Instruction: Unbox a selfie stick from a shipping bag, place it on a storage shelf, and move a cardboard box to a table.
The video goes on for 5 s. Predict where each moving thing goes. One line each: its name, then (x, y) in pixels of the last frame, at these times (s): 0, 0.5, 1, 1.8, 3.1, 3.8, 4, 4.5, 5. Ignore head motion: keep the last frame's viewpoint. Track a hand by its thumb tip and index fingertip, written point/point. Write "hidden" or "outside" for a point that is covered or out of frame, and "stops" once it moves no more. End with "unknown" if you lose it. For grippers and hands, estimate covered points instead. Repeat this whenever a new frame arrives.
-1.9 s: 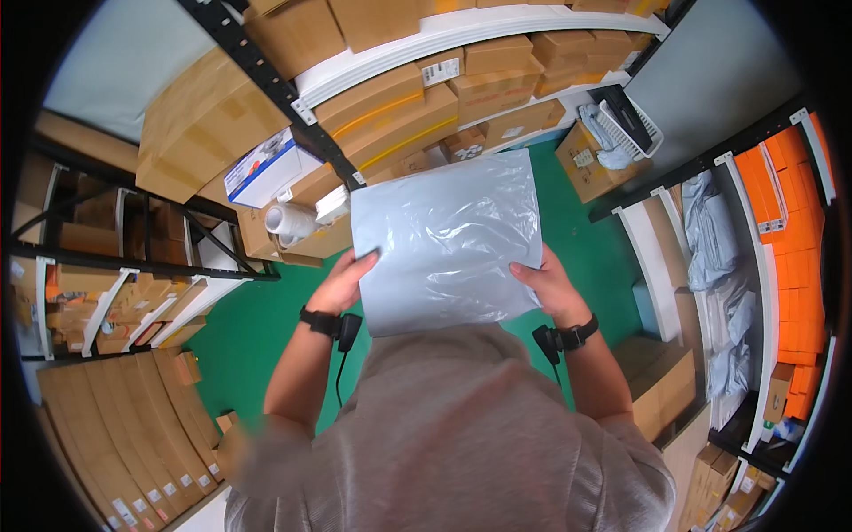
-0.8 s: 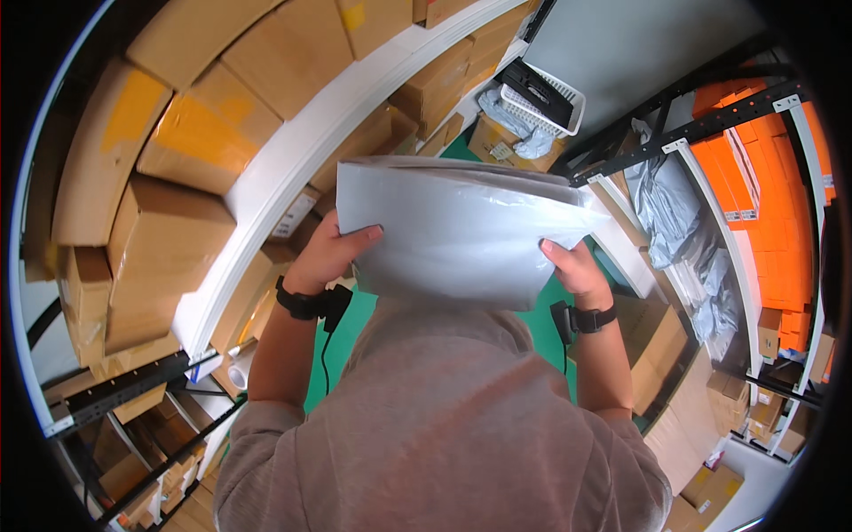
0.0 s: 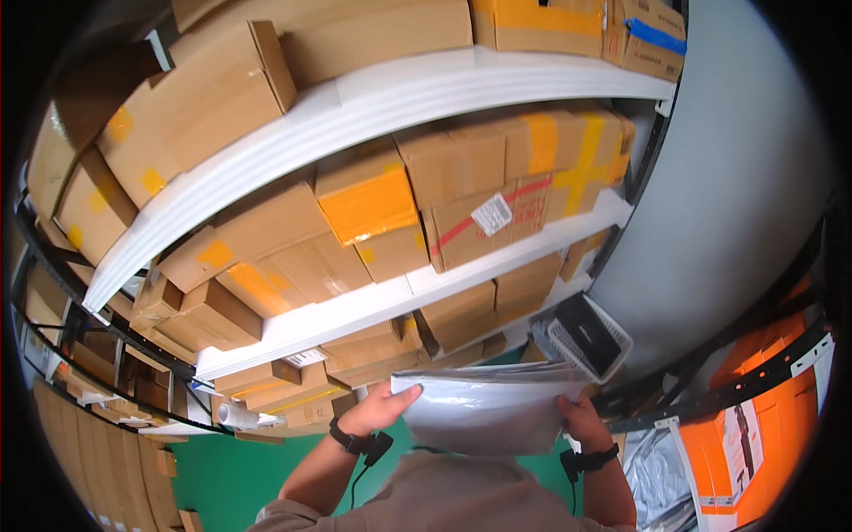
flat gray mailer bags: (485, 407) (451, 406) (428, 405) (529, 450) hidden hidden hidden hidden hidden
left hand: (417, 392)/(426, 380) (359, 393)/(378, 385) (358, 399)/(369, 388) (448, 435)/(457, 433) (601, 474)/(600, 472) (374, 521)/(369, 520) (367, 516)/(367, 515) outside outside
right hand: (558, 398)/(548, 391) (528, 372)/(513, 372) (499, 409)/(504, 385) (584, 477)/(584, 464) (706, 486)/(705, 480) (665, 466)/(673, 448) (636, 489)/(651, 474) (496, 493)/(497, 487) (408, 413)/(411, 411)

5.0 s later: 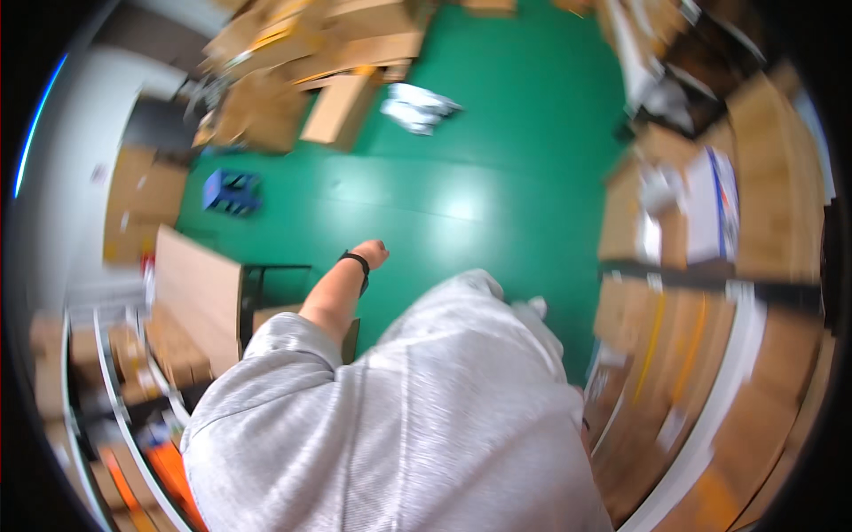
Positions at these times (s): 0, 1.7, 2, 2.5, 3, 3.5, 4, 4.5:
left hand: (386, 252)/(380, 250) (396, 128)/(399, 128) (392, 83)/(392, 93) (412, 37)/(409, 45) outside/(419, 1) outside outside (476, 1)/(466, 4)
right hand: (562, 389)/(562, 390) (563, 44)/(562, 42) (563, 41)/(563, 43) (558, 33)/(562, 39) outside outside outside (523, 0)/(530, 5)

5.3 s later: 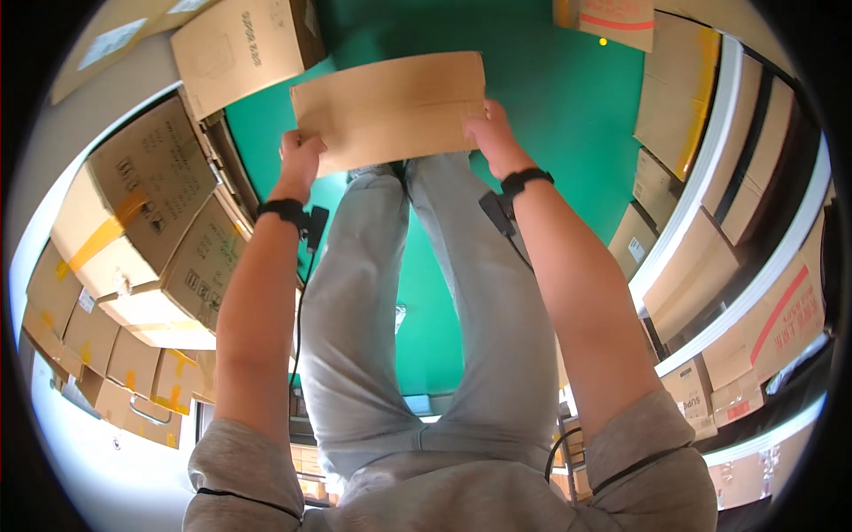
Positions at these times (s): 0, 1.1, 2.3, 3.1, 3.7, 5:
taped brown cardboard box: (389, 110) outside (508, 512) (479, 490) (461, 485) (410, 486)
right hand: (465, 126)/(467, 104) outside/(564, 530) (471, 517)/(480, 498) (447, 499)/(446, 487) (433, 490)/(433, 481) (396, 489)/(391, 480)

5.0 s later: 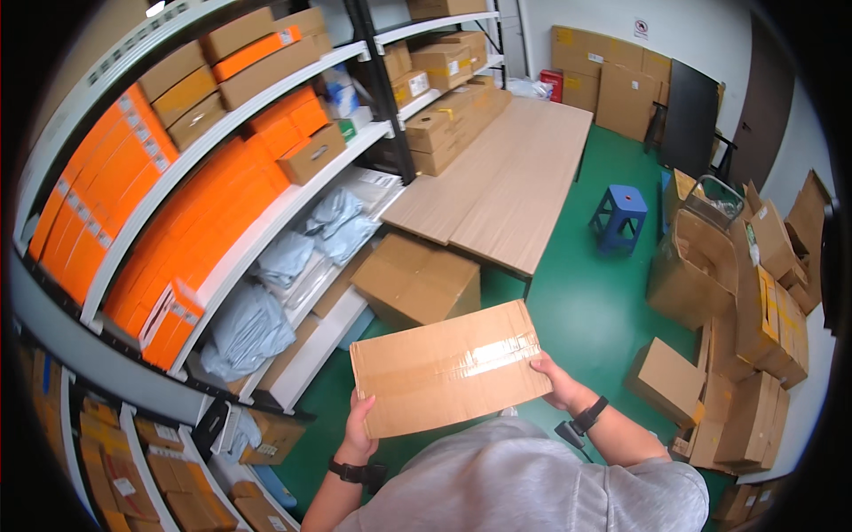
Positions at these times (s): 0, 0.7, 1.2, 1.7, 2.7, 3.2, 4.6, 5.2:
taped brown cardboard box: (450, 368) (542, 223) (609, 206) (642, 171) (617, 137) (591, 108) (567, 86) (528, 78)
left hand: (372, 398)/(375, 376) (469, 229)/(480, 228) (568, 137)/(572, 128) (680, 103)/(687, 96) (632, 69)/(636, 64) (603, 59)/(604, 56) (583, 49)/(581, 44) (564, 76)/(555, 65)
right hand: (532, 362)/(517, 346) (612, 261)/(598, 264) (655, 241)/(645, 246) (687, 207)/(679, 217) (662, 161)/(658, 172) (627, 122)/(621, 130) (590, 87)/(583, 95) (541, 81)/(538, 89)

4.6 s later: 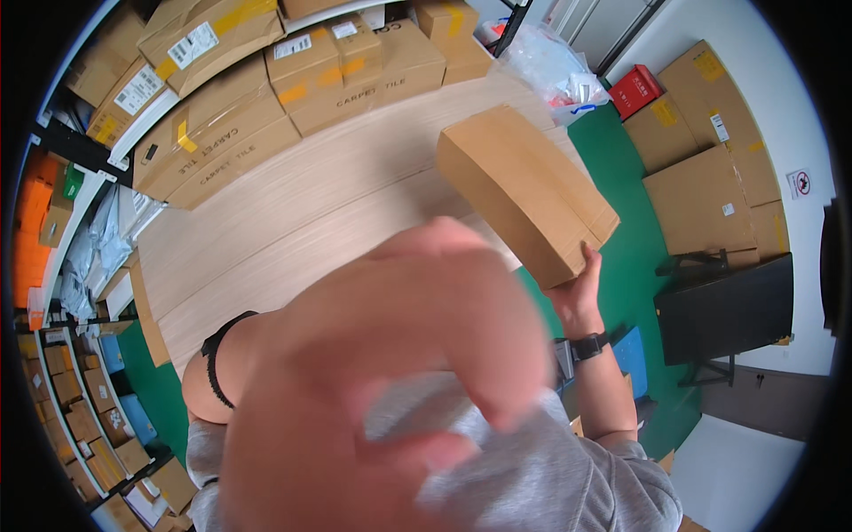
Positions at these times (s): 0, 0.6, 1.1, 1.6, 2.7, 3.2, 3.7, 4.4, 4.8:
taped brown cardboard box: (524, 193) (492, 71) (444, 50) (418, 47) (412, 50) (412, 50) (412, 50) hidden hidden
left hand: (492, 412)/(554, 385) (460, 214)/(469, 140) (418, 239)/(408, 163) (391, 271)/(365, 207) (383, 303)/(373, 264) (367, 436)/(365, 434) (385, 456)/(384, 453) (405, 468)/(409, 463) (370, 490)/(374, 486)
right hand: (591, 245)/(563, 233) (529, 97)/(518, 106) (445, 67)/(465, 92) (420, 54)/(433, 85) (438, 118)/(434, 130) (467, 264)/(470, 260) (417, 291)/(411, 273) (288, 336)/(282, 326) (232, 376)/(228, 372)

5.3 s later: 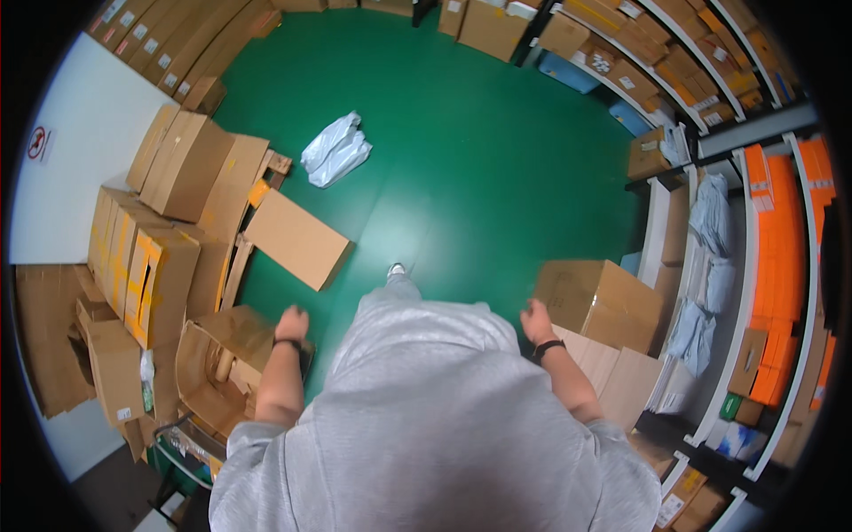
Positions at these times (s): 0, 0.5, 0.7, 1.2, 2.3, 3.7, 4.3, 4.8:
left hand: (304, 312)/(299, 310) (311, 207)/(307, 210) (287, 230)/(282, 230) (305, 174)/(300, 177) (346, 306)/(354, 315) (262, 133)/(264, 139) (303, 88)/(304, 103) (304, 97)/(289, 116)
right hand: (522, 311)/(528, 301) (504, 193)/(510, 180) (505, 181)/(509, 180) (446, 108)/(450, 105) (346, 125)/(353, 121) (414, 64)/(421, 65) (400, 40)/(406, 39) (372, 54)/(374, 50)

